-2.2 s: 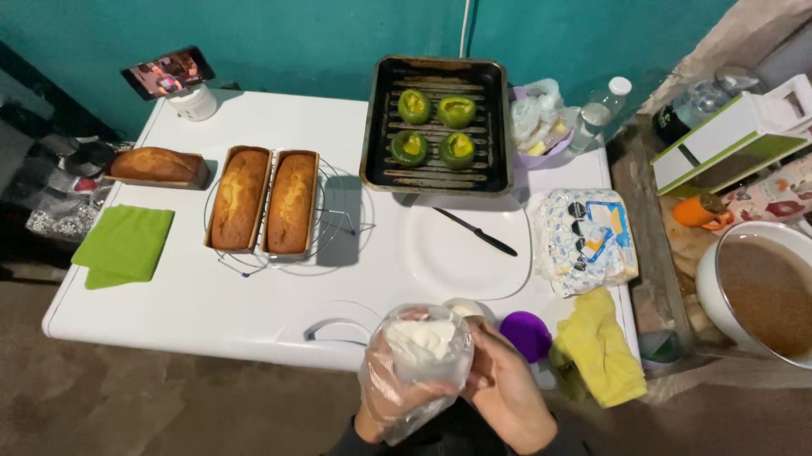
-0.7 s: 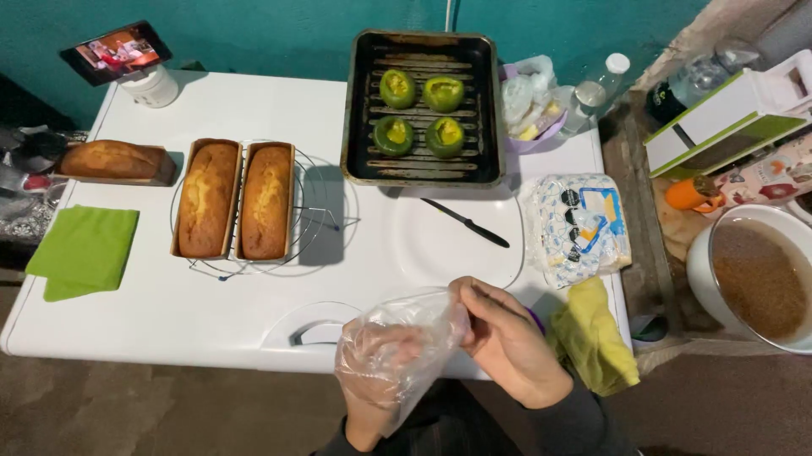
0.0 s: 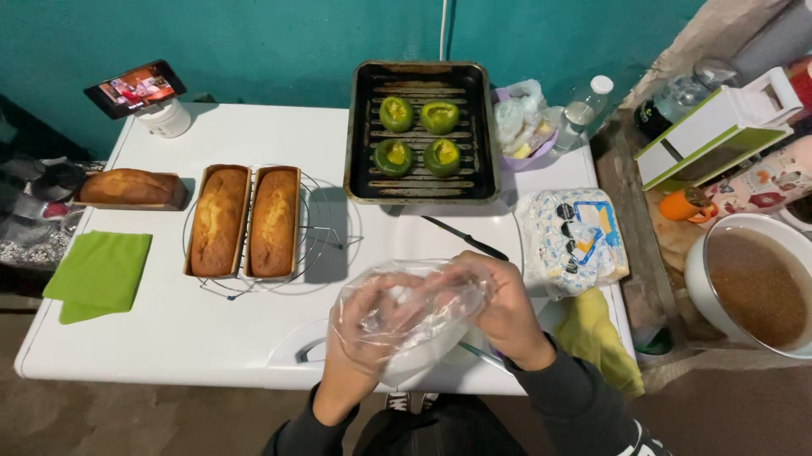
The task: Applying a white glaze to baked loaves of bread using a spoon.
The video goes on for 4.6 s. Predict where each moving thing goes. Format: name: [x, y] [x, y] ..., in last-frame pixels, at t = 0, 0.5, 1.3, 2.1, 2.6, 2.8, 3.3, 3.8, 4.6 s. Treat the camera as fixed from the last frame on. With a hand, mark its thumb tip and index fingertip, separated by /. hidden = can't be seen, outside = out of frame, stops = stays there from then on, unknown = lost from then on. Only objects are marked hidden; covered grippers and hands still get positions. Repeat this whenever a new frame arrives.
clear plastic bag with glaze: [409, 317] [389, 287] [386, 290] [388, 284] [385, 265] [391, 256] [370, 237] [346, 242] [338, 272]
left hand: [418, 316]/[403, 276] [417, 298]/[417, 272] [412, 293]/[409, 274] [432, 292]/[449, 262] [416, 277]/[417, 237] [410, 268]/[422, 226] [383, 232]/[381, 201] [359, 228]/[371, 195] [321, 222]/[344, 220]
right hand: [443, 302]/[441, 285] [425, 303]/[408, 268] [420, 326]/[412, 268] [412, 308]/[392, 267] [393, 312]/[381, 290] [393, 312]/[372, 274] [400, 267]/[383, 253] [389, 299]/[390, 299] [361, 304]/[366, 348]

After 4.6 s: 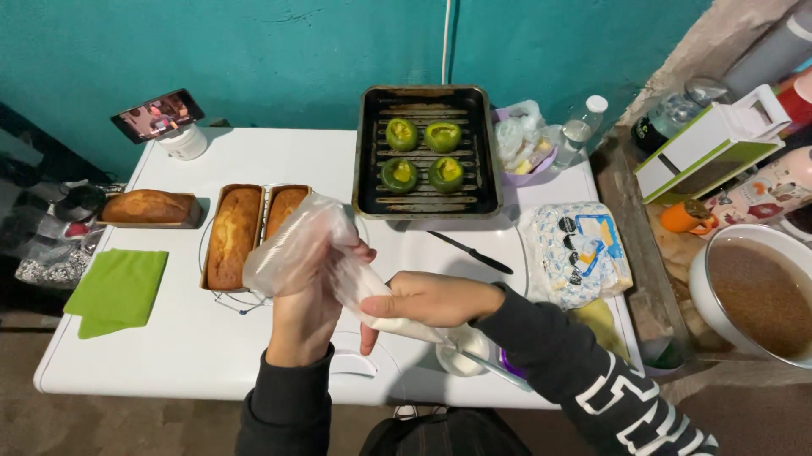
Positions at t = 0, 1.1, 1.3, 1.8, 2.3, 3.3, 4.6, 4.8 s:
clear plastic bag with glaze: [345, 272] [319, 331] [318, 326] [323, 300] [350, 301] stops
plastic cup of white glaze: [463, 352] [463, 352] [463, 352] [463, 352] [463, 352] [463, 352] [371, 339] [327, 343]
metal spoon: [487, 365] [487, 365] [487, 365] [487, 365] [487, 365] [487, 365] [378, 362] [335, 330]
left hand: [329, 229]/[351, 227] [313, 361]/[321, 384] [324, 359]/[319, 359] [315, 330]/[296, 296] [325, 326]/[328, 287] [366, 309]/[366, 279] [372, 359]/[328, 305] [317, 355]/[265, 306]
right hand: [366, 307]/[371, 351] [351, 328]/[356, 313] [344, 325]/[355, 305] [309, 358]/[316, 336] [379, 363]/[383, 365] [423, 305]/[427, 296] [376, 364]/[383, 358] [324, 332]/[334, 330]

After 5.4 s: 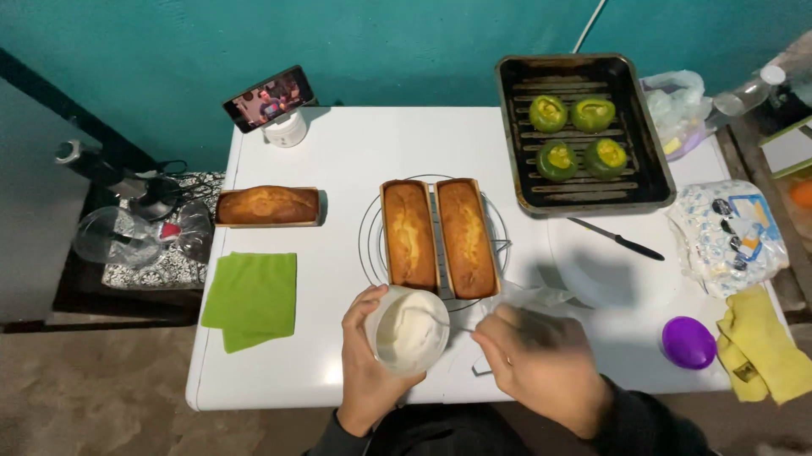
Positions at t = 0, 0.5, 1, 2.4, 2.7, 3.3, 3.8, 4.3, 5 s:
plastic cup of white glaze: [409, 331] [399, 326] [409, 326] [405, 312] [409, 294] [403, 255] [398, 209] [396, 175] [397, 162]
metal spoon: [457, 328] [421, 360] [433, 330] [447, 321] [437, 330] [432, 290] [431, 239] [432, 183] [440, 167]
left hand: [434, 353]/[373, 299] [426, 353]/[368, 300] [433, 350]/[374, 295] [431, 338]/[373, 280] [434, 323]/[380, 263] [421, 289]/[373, 229] [414, 239]/[368, 178] [405, 203]/[377, 141] [396, 190]/[400, 141]
right hand: [474, 339]/[491, 341] [443, 375]/[445, 371] [457, 352]/[456, 346] [476, 338]/[477, 328] [468, 341]/[464, 330] [462, 303]/[456, 298] [460, 250]/[450, 241] [459, 190]/[449, 180] [477, 184]/[459, 168]

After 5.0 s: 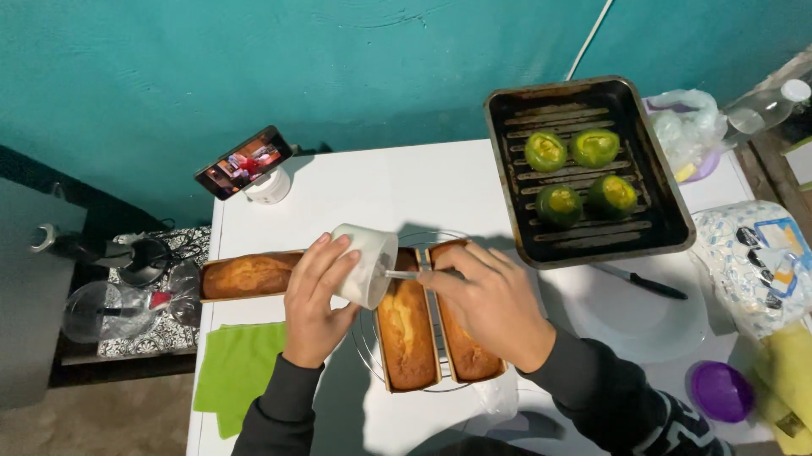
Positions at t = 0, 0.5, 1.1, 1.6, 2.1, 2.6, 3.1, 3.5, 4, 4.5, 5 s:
plastic cup of white glaze: [363, 266] [365, 269] [366, 267] [370, 259] [374, 259] [375, 273] [386, 292] [389, 311] [396, 338] [400, 360] [391, 368]
metal spoon: [406, 275] [406, 302] [413, 287] [415, 287] [418, 292] [421, 302] [429, 315] [434, 348] [444, 361] [449, 380] [444, 399]
left hand: [367, 294]/[358, 256] [373, 300]/[364, 255] [376, 298]/[372, 253] [378, 292]/[375, 243] [379, 292]/[377, 244] [380, 307]/[377, 255] [379, 331]/[390, 278] [384, 348]/[394, 297] [393, 370]/[403, 325] [398, 394]/[406, 346] [397, 400]/[395, 355]
right hand: [449, 290]/[426, 276] [431, 325]/[420, 310] [441, 307]/[434, 296] [444, 305]/[435, 296] [440, 312]/[437, 302] [445, 322]/[439, 311] [455, 336]/[447, 325] [453, 369]/[446, 355] [467, 379]/[460, 370] [471, 397]/[465, 390] [473, 418]/[463, 407]

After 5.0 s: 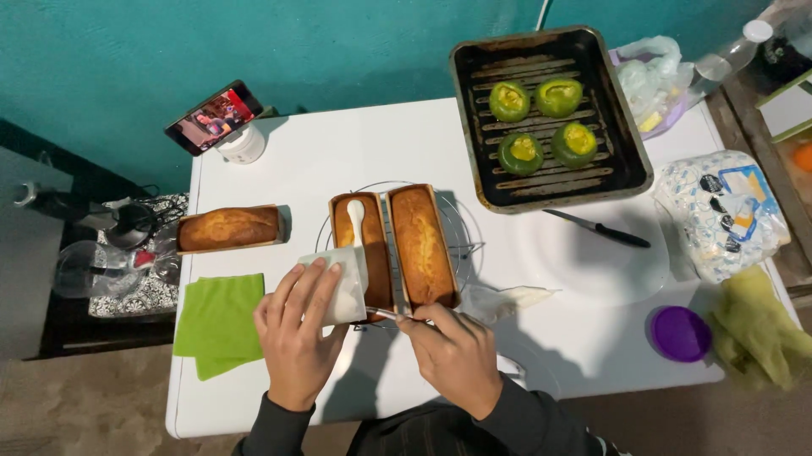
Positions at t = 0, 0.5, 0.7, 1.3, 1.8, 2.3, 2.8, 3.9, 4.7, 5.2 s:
plastic cup of white glaze: [336, 286] [333, 299] [332, 304] [316, 303] [318, 325] [280, 372] [290, 375] [288, 363] [270, 346] [270, 342]
metal spoon: [386, 314] [392, 323] [397, 310] [402, 300] [395, 277] [406, 262] [394, 253] [391, 202] [394, 232] [385, 221]
left hand: [345, 320]/[336, 270] [347, 333]/[331, 281] [349, 337]/[328, 286] [334, 334]/[295, 282] [340, 348]/[296, 302] [320, 394]/[257, 355] [325, 405]/[279, 361] [311, 401]/[279, 353] [301, 359]/[250, 345] [300, 355]/[255, 340]
right hand: [412, 331]/[402, 321] [419, 342]/[405, 331] [418, 326]/[416, 319] [434, 321]/[425, 310] [428, 291]/[419, 283] [435, 266]/[433, 258] [425, 247]/[420, 241] [414, 200]/[406, 198] [417, 228]/[414, 227] [407, 219]/[405, 222]

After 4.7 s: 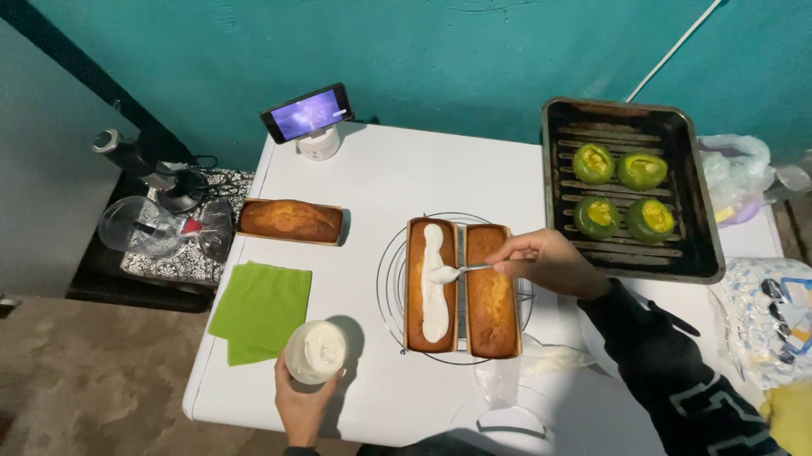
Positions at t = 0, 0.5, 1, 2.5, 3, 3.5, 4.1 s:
metal spoon: [472, 269] [464, 255] [466, 237] [422, 245] [416, 243] [416, 240] [417, 254]
baked loaf in paper mold: [491, 291] [491, 291] [491, 291] [452, 229] [447, 229] [448, 227] [454, 235]
round wire cooling rack: [458, 288] [458, 288] [458, 288] [439, 275] stops
left hand: [340, 372]/[292, 345] [339, 368]/[296, 341] [325, 301]/[319, 278] [362, 305]/[385, 283] [388, 305]/[399, 292] stops
right hand: [499, 271]/[492, 268] [488, 260]/[482, 261] [490, 242]/[484, 245] [437, 247]/[440, 243] [432, 251]/[431, 241] [430, 248]/[432, 239] [434, 263]/[435, 260]

